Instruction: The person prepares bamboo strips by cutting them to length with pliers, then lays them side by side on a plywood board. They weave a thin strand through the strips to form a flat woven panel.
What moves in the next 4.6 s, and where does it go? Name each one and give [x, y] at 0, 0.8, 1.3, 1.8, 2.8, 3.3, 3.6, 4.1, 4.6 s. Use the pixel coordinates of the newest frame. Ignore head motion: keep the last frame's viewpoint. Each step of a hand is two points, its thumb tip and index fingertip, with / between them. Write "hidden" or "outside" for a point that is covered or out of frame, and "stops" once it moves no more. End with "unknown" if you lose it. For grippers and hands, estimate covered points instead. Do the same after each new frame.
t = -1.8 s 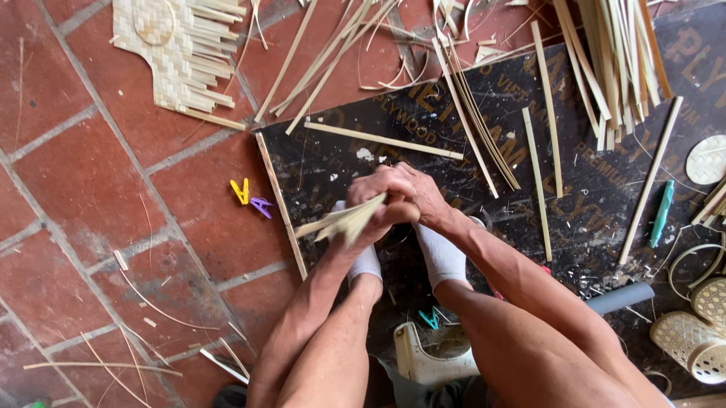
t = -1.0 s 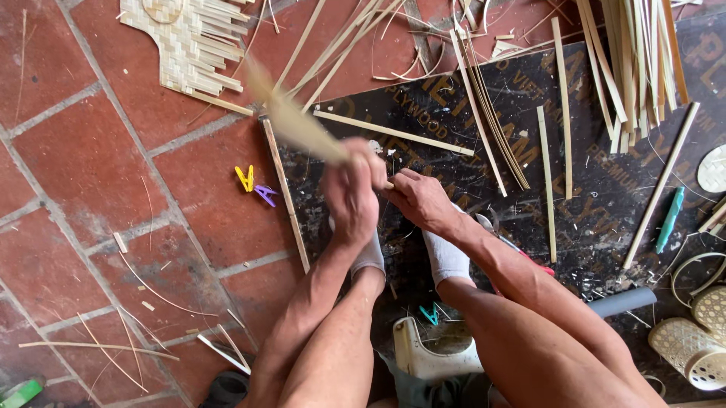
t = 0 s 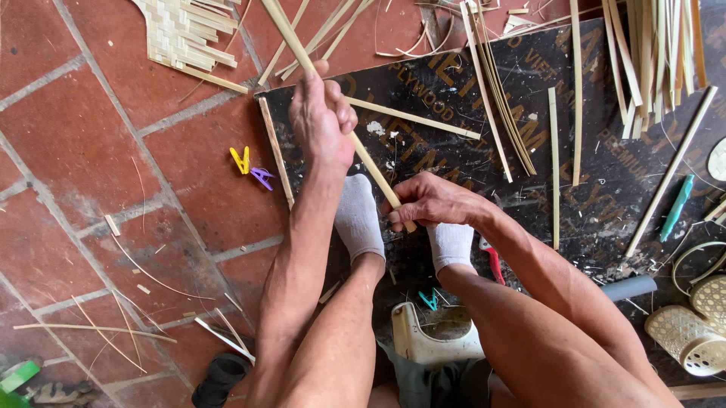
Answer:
red-handled cutting pliers: [491, 249] [491, 249] [491, 249] [491, 249] [491, 249] [491, 249] [491, 249] [507, 233] [476, 185]
bundle of bamboo strips: [335, 111] [306, 94] [380, 90] [404, 94] [399, 166] [428, 93] [417, 117] [404, 170] [425, 169]
short bamboo strip: [408, 117] [387, 141] hidden hidden hidden hidden hidden hidden hidden
left hand: [308, 72]/[325, 65] [294, 84]/[314, 77] [383, 124]/[401, 111] [408, 134]/[421, 113] [417, 158]/[417, 146] [410, 145]/[424, 133] [413, 135]/[425, 139] [393, 179]/[398, 189] [408, 180]/[409, 192]
right hand: [395, 216]/[393, 217] [420, 163]/[406, 161] [399, 156]/[400, 146] [403, 146]/[405, 128] [402, 155]/[394, 142] [387, 217]/[382, 213] [383, 224]/[380, 220] [502, 261]/[524, 218] [483, 209]/[487, 163]

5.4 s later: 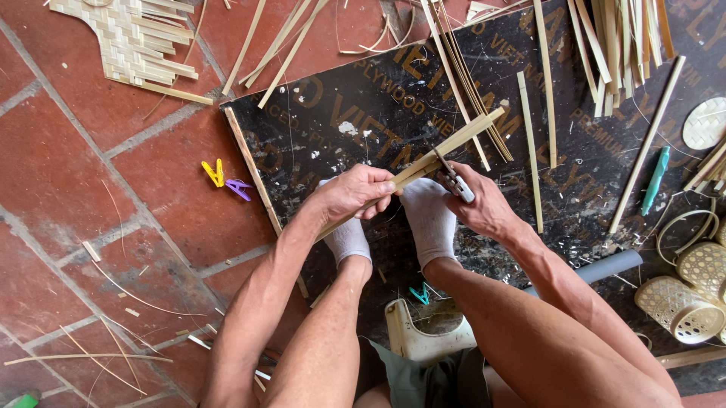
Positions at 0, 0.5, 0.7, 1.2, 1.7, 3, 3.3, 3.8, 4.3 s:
red-handled cutting pliers: [456, 184] [452, 176] [462, 202] [466, 216] stops
bundle of bamboo strips: [408, 175] [350, 192] [357, 179] [388, 166] [394, 166] [404, 116] [382, 99] [411, 129] [377, 113]
short bamboo strip: hidden hidden hidden hidden [453, 149] [516, 164] [516, 155] [539, 148] [549, 160]
left hand: [392, 186]/[396, 197] [362, 186]/[367, 192] [362, 183]/[370, 183] [400, 143]/[408, 143] [406, 135]/[413, 138] [366, 63]/[376, 61] [376, 56]/[385, 52] [456, 142]/[457, 140] [355, 75]/[358, 74]
right hand: [448, 201]/[447, 166] [455, 194]/[456, 160] [465, 228]/[476, 185] [415, 144]/[405, 137] [485, 112]/[480, 111] [521, 186]/[525, 175] [525, 181]/[528, 170] [524, 173]/[534, 164] [542, 175]/[548, 170]

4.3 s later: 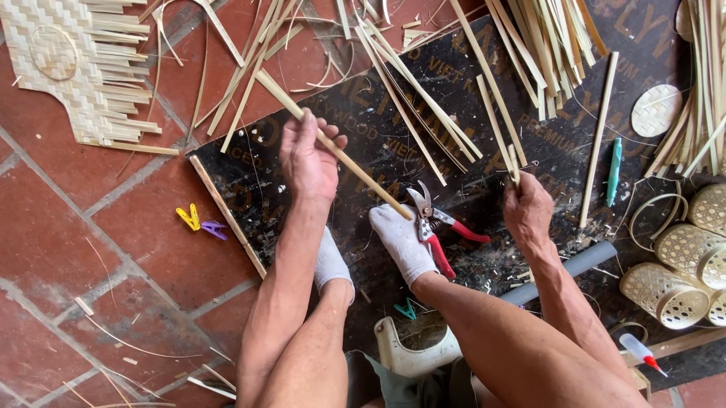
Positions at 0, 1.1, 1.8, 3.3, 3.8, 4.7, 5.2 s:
bundle of bamboo strips: [332, 145] [399, 103] hidden hidden hidden hidden hidden
bundle of bamboo strips: [252, 70] [252, 70] [271, 30] [326, 132] [326, 131] [356, 205] [373, 223]
short bamboo strip: [514, 164] [445, 111] [435, 132] [360, 148] [349, 167] hidden hidden
left hand: [305, 114]/[309, 112] [394, 128]/[386, 111] [229, 85]/[226, 77] [327, 181]/[342, 180] [333, 184]/[358, 203] [374, 214]/[350, 190] [369, 215]/[357, 210]
right hand: [510, 180]/[514, 174] [431, 147]/[456, 110] [426, 153]/[431, 137] [331, 137]/[330, 134] [321, 159]/[316, 145] [324, 207]/[322, 193] [323, 186]/[336, 183]

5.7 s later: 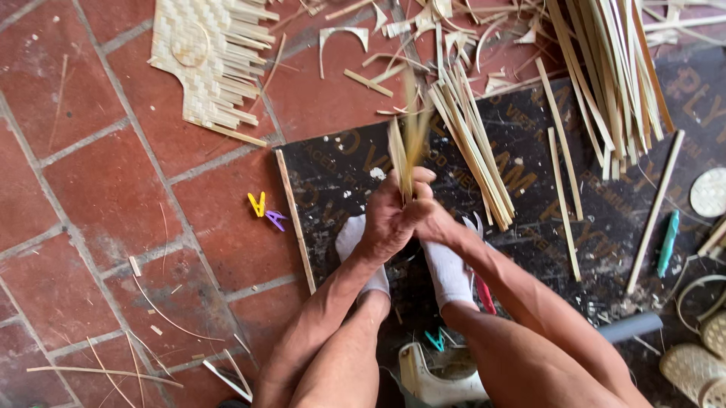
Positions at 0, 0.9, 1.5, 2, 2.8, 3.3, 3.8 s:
red-handled cutting pliers: [480, 272] [480, 272] [480, 272] [476, 253] [468, 229] [462, 230] [445, 228]
bundle of bamboo strips: [406, 159] [390, 159] [414, 171] [403, 170] [416, 219] [397, 236] [371, 249]
left hand: [428, 200]/[427, 173] [389, 162]/[407, 150] [414, 170]/[433, 162] [413, 166]/[423, 171] [434, 213]/[446, 211] [425, 216]/[439, 210] [400, 223]/[413, 217]
right hand: [395, 213]/[396, 195] [385, 280]/[383, 299] [395, 301]/[371, 293] [479, 285]/[493, 240] [462, 252]/[459, 213] [453, 243]/[460, 230] [441, 248]/[435, 214]

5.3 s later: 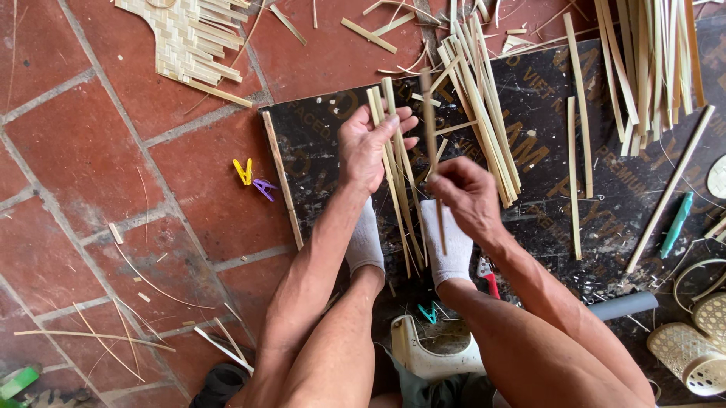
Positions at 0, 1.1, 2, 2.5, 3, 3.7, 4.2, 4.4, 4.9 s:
bundle of bamboo strips: [397, 176] [491, 130] hidden hidden hidden hidden hidden hidden hidden
short bamboo strip: [433, 161] [511, 132] [519, 98] [480, 105] [551, 219] [601, 234] [575, 227] [614, 231] [519, 161]
pile of cut bamboo strips: [483, 113] [483, 113] [483, 113] [481, 121] [492, 128] stops
left hand: [392, 116]/[395, 104] [462, 103]/[461, 85] [419, 182]/[413, 150] [443, 167]/[458, 148] [319, 166]/[309, 142] [301, 286]/[298, 272] [308, 286]/[305, 273] [319, 282]/[317, 269] [357, 197]/[356, 181]
right hand: [433, 180]/[434, 179] [495, 174]/[493, 168] [512, 140]/[519, 133] [485, 141]/[484, 133] [553, 211]/[535, 214] [619, 336]/[603, 333] [641, 320]/[628, 316] [655, 288]/[643, 284] [543, 152]/[537, 149]

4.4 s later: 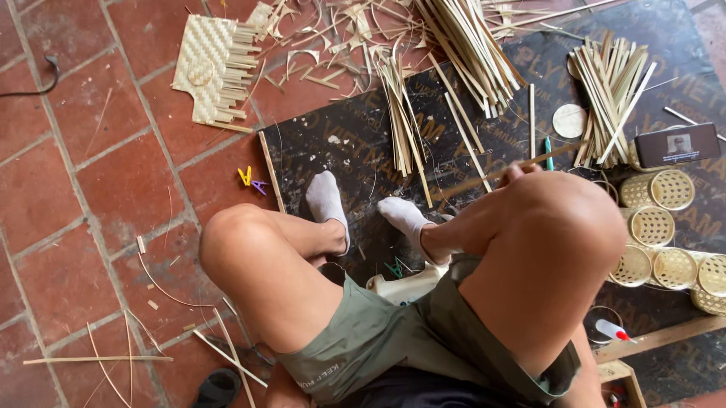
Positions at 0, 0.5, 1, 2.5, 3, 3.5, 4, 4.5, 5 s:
short bamboo strip: [505, 172] [421, 130] [384, 161] [343, 180] [340, 180] [340, 181] [340, 181] [312, 178] [340, 162]
pale flat bamboo strip: [467, 142] [467, 142] [467, 142] [452, 112] [437, 134] [435, 134] [438, 139] [438, 139] [441, 133]
left hand: [304, 266]/[303, 260] [325, 180]/[325, 173] [346, 180]/[349, 172] [325, 201]/[324, 198] [324, 202]/[323, 198] [321, 204]/[321, 202] [322, 204]/[321, 200] [315, 198]/[315, 195] [348, 181]/[349, 178]
right hand: [547, 205]/[540, 206] [432, 121]/[429, 121] [381, 165]/[376, 166] [464, 177]/[462, 171] [460, 189]/[458, 186] [457, 187]/[458, 184] [480, 161]/[487, 156] [471, 158]/[476, 145] [444, 150]/[444, 148]

